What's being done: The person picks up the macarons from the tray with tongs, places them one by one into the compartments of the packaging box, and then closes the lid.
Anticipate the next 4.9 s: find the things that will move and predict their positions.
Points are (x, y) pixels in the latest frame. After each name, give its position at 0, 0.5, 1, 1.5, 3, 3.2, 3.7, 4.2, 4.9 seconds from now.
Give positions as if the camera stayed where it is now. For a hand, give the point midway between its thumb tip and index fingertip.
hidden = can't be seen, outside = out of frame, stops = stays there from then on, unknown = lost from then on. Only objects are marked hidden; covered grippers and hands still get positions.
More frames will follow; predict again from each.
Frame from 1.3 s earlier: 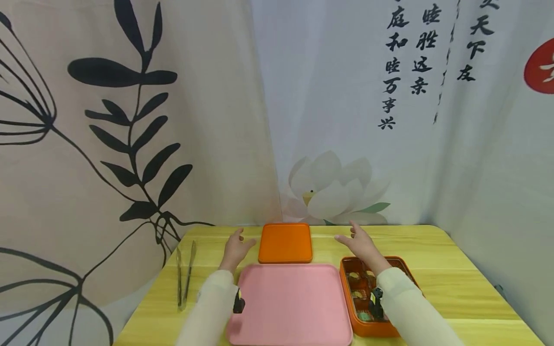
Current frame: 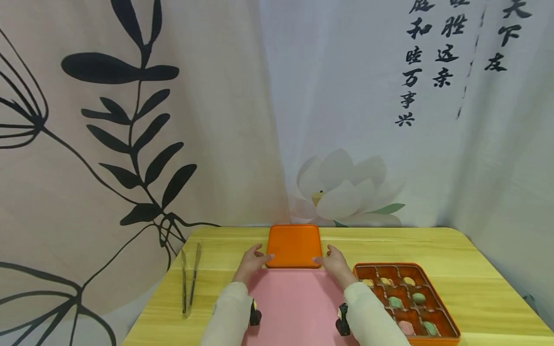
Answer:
orange square box lid: (294, 246) (295, 246) (295, 246) (296, 245) (302, 243) (304, 244) (317, 249) stops
left hand: (262, 250) (263, 250) (263, 251) (263, 251) (268, 246) (271, 247) (282, 250) (280, 245) (279, 244)
right hand: (317, 251) (316, 251) (318, 251) (320, 252) (328, 251) (331, 249) (343, 245) stops

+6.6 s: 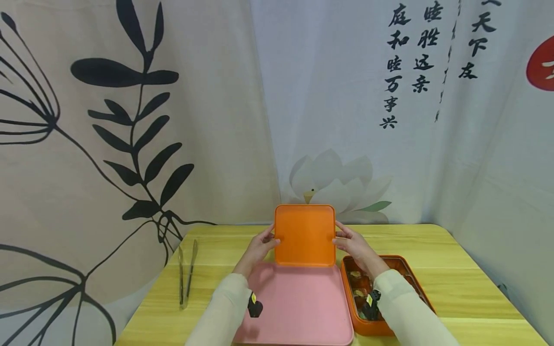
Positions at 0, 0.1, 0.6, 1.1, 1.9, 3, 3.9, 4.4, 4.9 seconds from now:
orange square box lid: (305, 235) (306, 235) (312, 229) (323, 230) (334, 234) (355, 239) (369, 257) (379, 269) (388, 284)
left hand: (272, 232) (273, 231) (278, 229) (290, 231) (297, 234) (321, 241) (333, 265) (344, 280) (353, 295)
right hand: (329, 230) (330, 229) (336, 225) (346, 227) (358, 233) (384, 243) (401, 270) (414, 288) (423, 299)

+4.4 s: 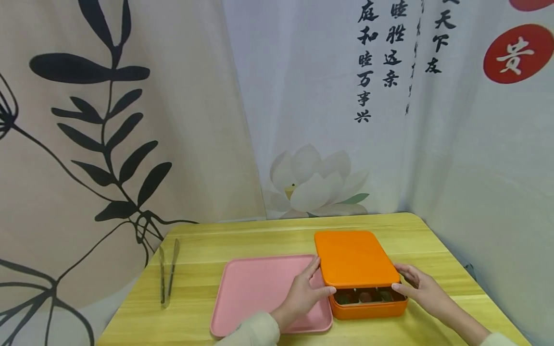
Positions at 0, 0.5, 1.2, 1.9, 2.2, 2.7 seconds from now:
orange square box lid: (355, 258) (363, 271) stops
left hand: (322, 269) (330, 284) (330, 283) (325, 266) (328, 260) (326, 259)
right hand: (387, 273) (395, 282) (395, 284) (388, 265) (377, 255) (375, 254)

